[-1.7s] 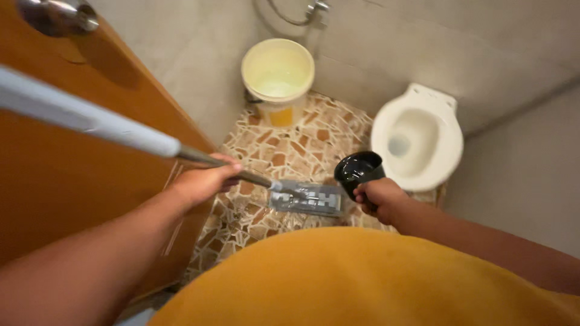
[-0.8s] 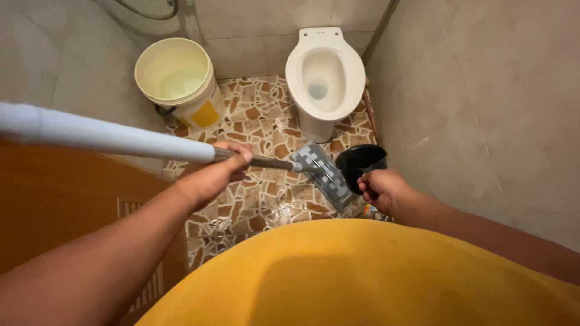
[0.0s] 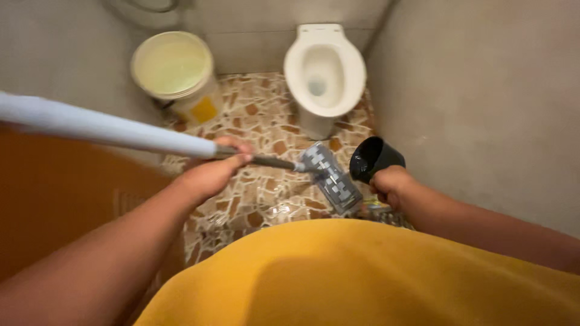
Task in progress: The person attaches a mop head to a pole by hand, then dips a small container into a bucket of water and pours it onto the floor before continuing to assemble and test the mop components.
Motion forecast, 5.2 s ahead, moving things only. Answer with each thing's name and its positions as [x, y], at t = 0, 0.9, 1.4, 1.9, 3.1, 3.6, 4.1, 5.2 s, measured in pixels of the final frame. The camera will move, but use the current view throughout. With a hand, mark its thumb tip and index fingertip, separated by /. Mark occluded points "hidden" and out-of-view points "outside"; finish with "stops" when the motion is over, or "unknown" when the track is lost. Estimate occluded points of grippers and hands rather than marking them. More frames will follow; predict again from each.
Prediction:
flat mop with pale blue grip: [246, 158] [171, 203] [121, 262] [139, 234] [164, 155] [169, 158] [168, 167] [159, 219]
black plastic water dipper: [375, 160] [312, 135] [307, 126] [269, 156] [176, 82] stops
left hand: [251, 156]/[248, 155] [183, 204]/[178, 201] [126, 264]/[124, 257] [143, 244]/[145, 240] [158, 156]/[157, 160] [165, 157]/[160, 161] [152, 178]/[145, 177] [80, 250]/[90, 234]
right hand: [373, 182]/[374, 177] [294, 182]/[296, 166] [283, 181]/[287, 164] [243, 162]/[242, 168] [228, 183]/[233, 171] [232, 191]/[236, 187] [242, 195]/[245, 194] [180, 219]/[195, 199]

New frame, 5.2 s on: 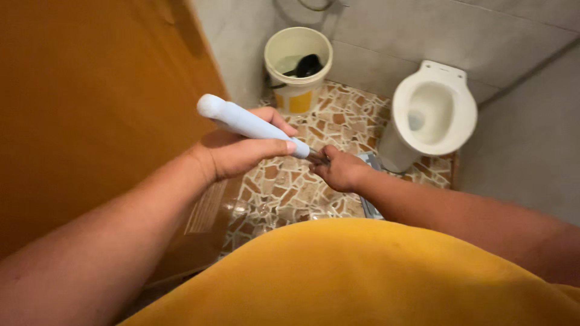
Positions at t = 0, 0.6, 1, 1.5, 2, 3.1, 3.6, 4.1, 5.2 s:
flat mop with pale blue grip: [316, 157] [366, 178] [273, 159] [225, 142] [213, 148] [268, 153] [199, 210] outside outside
left hand: [292, 146]/[292, 139] [356, 173]/[346, 166] [238, 145]/[236, 151] [218, 151]/[200, 148] [178, 150]/[170, 153] [220, 171]/[223, 170] [111, 271]/[117, 245] outside outside
right hand: [311, 168]/[323, 158] [358, 187]/[368, 179] [278, 170]/[280, 157] [225, 158]/[226, 138] [223, 156]/[232, 143] [278, 158]/[282, 148] [225, 203]/[236, 186] [155, 303]/[181, 266] outside

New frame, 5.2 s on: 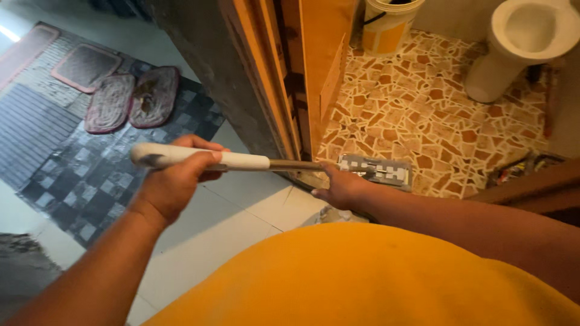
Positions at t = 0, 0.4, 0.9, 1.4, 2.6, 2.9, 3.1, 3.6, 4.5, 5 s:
flat mop with pale blue grip: [295, 166] [274, 185] [258, 206] [310, 209] [236, 224] [234, 234] [240, 236] [276, 182] [252, 198] [196, 249]
left hand: [214, 153]/[220, 151] [186, 169]/[193, 170] [174, 201]/[178, 197] [250, 222]/[253, 213] [194, 265]/[197, 247] [204, 277]/[215, 261] [223, 271]/[232, 263] [261, 223]/[265, 186] [238, 247]/[233, 220] [168, 310]/[173, 277]
right hand: [313, 194]/[324, 160] [306, 219]/[326, 188] [291, 237]/[315, 212] [322, 245]/[345, 225] [250, 198]/[238, 203] [241, 199]/[228, 205] [242, 207]/[226, 213] [272, 152]/[259, 162] [255, 182]/[249, 185] [206, 229]/[204, 237]

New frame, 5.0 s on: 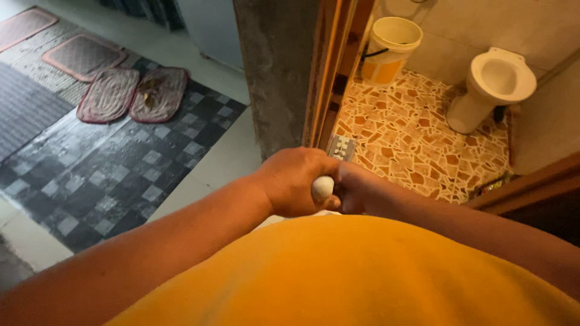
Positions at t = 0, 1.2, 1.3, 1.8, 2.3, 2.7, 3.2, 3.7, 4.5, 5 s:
flat mop with pale blue grip: [330, 174] [420, 108] [421, 119] [417, 188] [407, 190] [403, 162] [397, 184] [396, 173] [427, 147] [462, 165]
left hand: [336, 206]/[334, 183] [398, 118]/[391, 103] [398, 119]/[393, 106] [383, 144]/[379, 134] [358, 152]/[354, 145] [354, 151]/[345, 141] [357, 151]/[350, 142] [364, 145]/[353, 138] [392, 126]/[385, 119] [411, 121]/[404, 116]
right hand: [318, 169]/[314, 177] [421, 114]/[418, 121] [427, 128]/[426, 134] [444, 235]/[446, 233] [436, 235]/[434, 231] [420, 199]/[421, 189] [433, 230]/[428, 217] [421, 205]/[418, 201] [445, 169]/[443, 163] [474, 186]/[476, 188]

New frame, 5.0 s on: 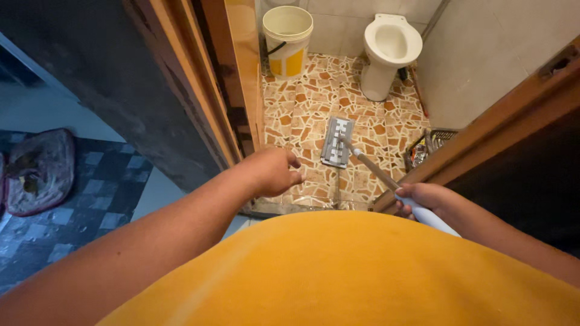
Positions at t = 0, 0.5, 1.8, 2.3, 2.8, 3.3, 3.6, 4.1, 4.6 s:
flat mop with pale blue grip: [379, 173] [366, 118] outside outside outside outside outside outside outside
orange wooden door with steel knob: [244, 63] [244, 63] [244, 63] [244, 63] outside outside outside outside outside
left hand: [303, 179]/[297, 168] [338, 120]/[331, 116] outside outside outside outside outside outside outside
right hand: [397, 192]/[399, 193] [369, 127]/[373, 132] [316, 1]/[317, 9] outside outside outside outside outside/[293, 5] outside

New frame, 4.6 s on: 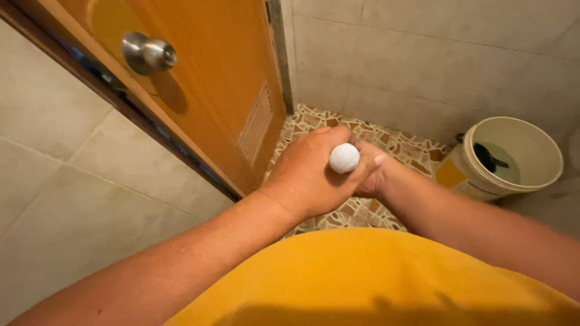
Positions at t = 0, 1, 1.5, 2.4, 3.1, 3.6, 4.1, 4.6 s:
flat mop with pale blue grip: [348, 165] [316, 149] [328, 153] [301, 168] [334, 142] [390, 162] [387, 171] [402, 172]
orange wooden door with steel knob: [208, 77] [208, 77] [236, 100] [197, 85] stops
left hand: [377, 166]/[353, 153] [324, 177]/[316, 148] [251, 147]/[236, 145] [323, 218]/[301, 219] [352, 174]/[342, 171] [399, 190]/[388, 190] [411, 188]/[388, 200] [436, 202]/[407, 203]
right hand: [328, 140]/[314, 143] [301, 148]/[297, 148] [316, 158]/[318, 169] [294, 168]/[284, 181] [327, 156]/[332, 153] [371, 160]/[368, 162] [369, 183]/[366, 186] [380, 197]/[377, 179]

